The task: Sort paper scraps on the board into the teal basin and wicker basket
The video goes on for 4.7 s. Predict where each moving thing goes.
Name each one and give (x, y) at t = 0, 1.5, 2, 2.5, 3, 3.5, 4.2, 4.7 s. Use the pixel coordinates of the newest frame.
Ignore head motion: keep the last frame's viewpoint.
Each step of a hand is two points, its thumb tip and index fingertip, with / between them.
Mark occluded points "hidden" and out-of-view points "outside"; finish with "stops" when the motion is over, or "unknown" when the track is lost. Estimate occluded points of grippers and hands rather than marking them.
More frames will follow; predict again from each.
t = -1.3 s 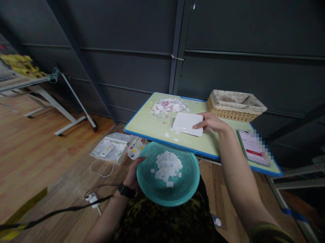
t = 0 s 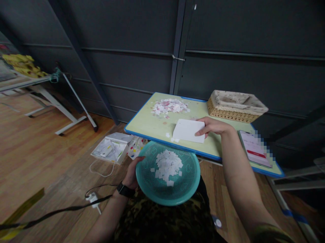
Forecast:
teal plastic basin: (168, 173) (166, 171) (173, 180) (176, 181) (175, 175) (174, 177) (172, 175) (171, 175)
white scraper card: (189, 130) (186, 110) (154, 131) (173, 123) (187, 106) (173, 109) (178, 109) (178, 110)
left hand: (145, 159)/(149, 155) (144, 157)/(146, 157) (150, 161)/(154, 162) (153, 165)/(158, 162) (155, 167)/(159, 166) (155, 167)/(156, 171) (153, 167)/(155, 169) (153, 167)/(155, 168)
right hand: (198, 137)/(194, 132) (189, 118)/(188, 115) (161, 143)/(156, 136) (178, 134)/(176, 129) (191, 109)/(194, 109) (180, 111)/(181, 110) (183, 110)/(184, 106) (183, 110)/(184, 107)

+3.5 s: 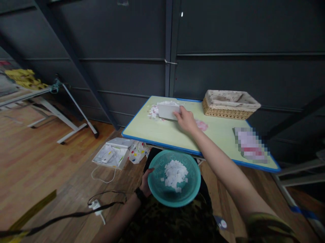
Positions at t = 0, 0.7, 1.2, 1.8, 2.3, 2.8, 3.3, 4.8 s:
white scraper card: (169, 111) (174, 111) (174, 112) (171, 112) (171, 112) (171, 113) (172, 113) (173, 117)

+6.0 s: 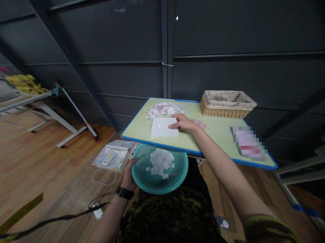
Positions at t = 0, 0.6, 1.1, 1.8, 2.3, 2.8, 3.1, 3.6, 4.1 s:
teal plastic basin: (160, 167) (161, 168) (172, 180) (170, 177) (169, 177) (169, 177) (169, 177) (170, 177) (170, 174)
white scraper card: (165, 128) (169, 112) (175, 112) (175, 113) (174, 115) (177, 113) (177, 112) (177, 114) (178, 124)
left hand: (140, 160)/(142, 158) (140, 160)/(141, 158) (152, 171)/(154, 172) (151, 172)/(153, 173) (151, 172)/(153, 173) (150, 172)/(152, 171) (150, 172)/(152, 173) (150, 172)/(153, 172) (149, 167)/(152, 168)
right hand: (170, 128)/(172, 125) (174, 112)/(175, 112) (180, 108)/(180, 112) (179, 109)/(179, 113) (178, 110)/(180, 114) (180, 109)/(181, 112) (181, 108)/(182, 111) (181, 109)/(182, 113) (183, 121)/(190, 126)

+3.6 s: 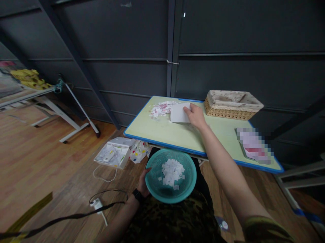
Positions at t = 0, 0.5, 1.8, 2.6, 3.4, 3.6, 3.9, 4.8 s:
teal plastic basin: (171, 176) (171, 173) (177, 182) (177, 179) (175, 179) (174, 179) stops
white scraper card: (181, 113) (182, 123) (147, 130) (187, 118) (181, 109) (179, 109) stops
left hand: (151, 170)/(154, 171) (151, 166)/(153, 167) (156, 169)/(162, 168) (155, 170)/(163, 167) (155, 171)/(159, 171) (155, 171)/(158, 173) stops
right hand: (185, 108)/(186, 112) (187, 120)/(193, 126) (153, 140)/(148, 133) (190, 120)/(190, 124) (186, 109)/(187, 109) (184, 110)/(184, 110) stops

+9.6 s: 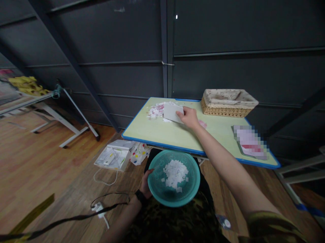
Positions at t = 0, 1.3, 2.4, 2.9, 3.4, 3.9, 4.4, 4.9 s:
white scraper card: (174, 113) (174, 110) (174, 113) (180, 111) (181, 112) (182, 112) (182, 111) (184, 111)
right hand: (178, 112)/(179, 115) (180, 110)/(180, 106) (179, 111)/(179, 106) (185, 108)/(185, 103) (185, 108)/(184, 104) (185, 108)/(185, 104) (187, 107)/(187, 103) (188, 107)/(189, 102)

